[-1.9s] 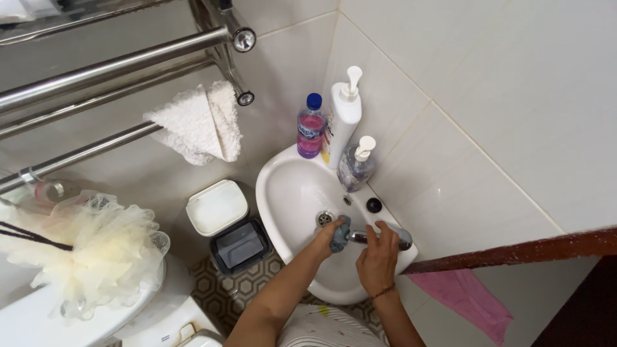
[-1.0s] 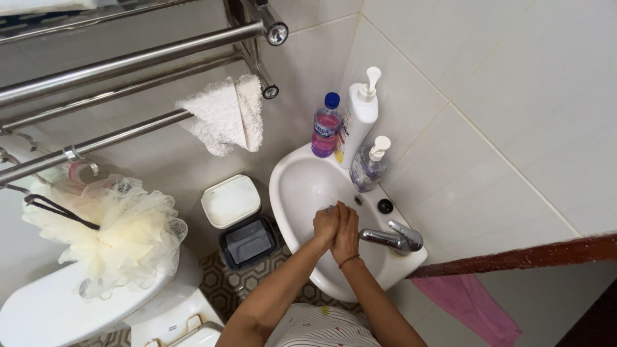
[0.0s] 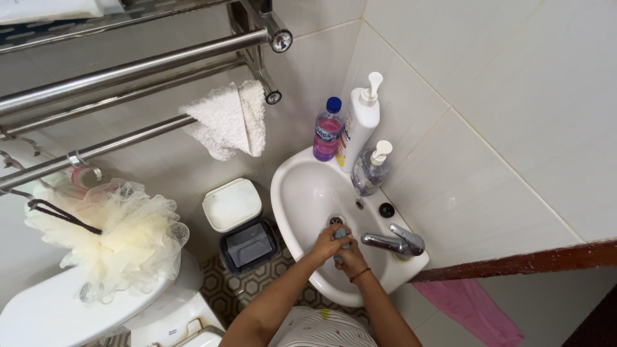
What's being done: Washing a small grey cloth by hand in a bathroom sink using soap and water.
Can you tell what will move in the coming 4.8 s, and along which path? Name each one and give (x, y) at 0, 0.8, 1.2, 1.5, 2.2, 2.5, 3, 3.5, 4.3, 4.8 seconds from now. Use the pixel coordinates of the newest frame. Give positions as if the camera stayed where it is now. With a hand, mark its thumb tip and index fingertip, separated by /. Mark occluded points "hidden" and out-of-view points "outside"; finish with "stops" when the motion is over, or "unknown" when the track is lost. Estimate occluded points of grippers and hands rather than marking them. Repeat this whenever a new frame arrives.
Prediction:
small grey cloth: (340, 239) (333, 234) (338, 224) (342, 216) (347, 208) (343, 209) (345, 205) (353, 206) (342, 232) (353, 209)
left hand: (351, 237)/(349, 232) (330, 208)/(334, 222) (346, 208)/(341, 223) (328, 189)/(335, 202) (340, 190)/(334, 197) (341, 185)/(327, 188) (345, 195)/(324, 184) (362, 238)/(357, 180) (357, 250)/(354, 243) (351, 205)/(354, 195)
right hand: (331, 245)/(334, 241) (320, 244)/(337, 213) (328, 233)/(333, 237) (333, 230)/(347, 210) (362, 206)/(366, 199) (364, 224)/(363, 199) (348, 216)/(355, 191) (358, 202)/(358, 186) (351, 226)/(342, 204) (346, 221)/(351, 222)

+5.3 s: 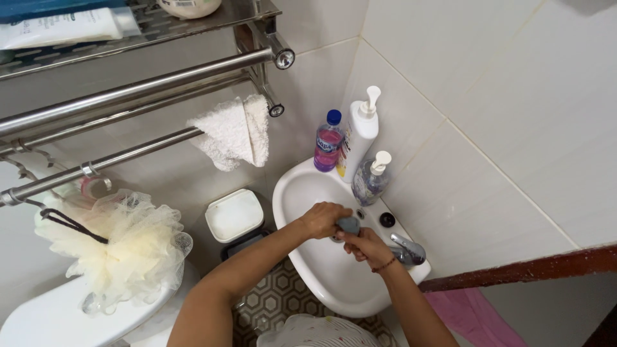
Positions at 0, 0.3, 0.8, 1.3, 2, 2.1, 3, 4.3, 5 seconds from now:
small grey cloth: (348, 226) (337, 222) (337, 236) (351, 218) (345, 228) (345, 227) (330, 207) (338, 216) (339, 213)
left hand: (341, 234)/(349, 218) (348, 229)/(343, 230) (352, 245)/(341, 243) (342, 222)/(345, 211) (343, 222)/(347, 215) (339, 223)/(344, 213) (347, 201)/(334, 190) (350, 206)/(349, 213) (334, 207)/(334, 200)
right hand: (340, 235)/(342, 243) (362, 237)/(365, 203) (346, 230)/(344, 212) (351, 223)/(351, 214) (335, 241)/(346, 238) (334, 237)/(337, 236) (356, 212)/(345, 204) (355, 214)/(343, 213) (366, 205)/(368, 204)

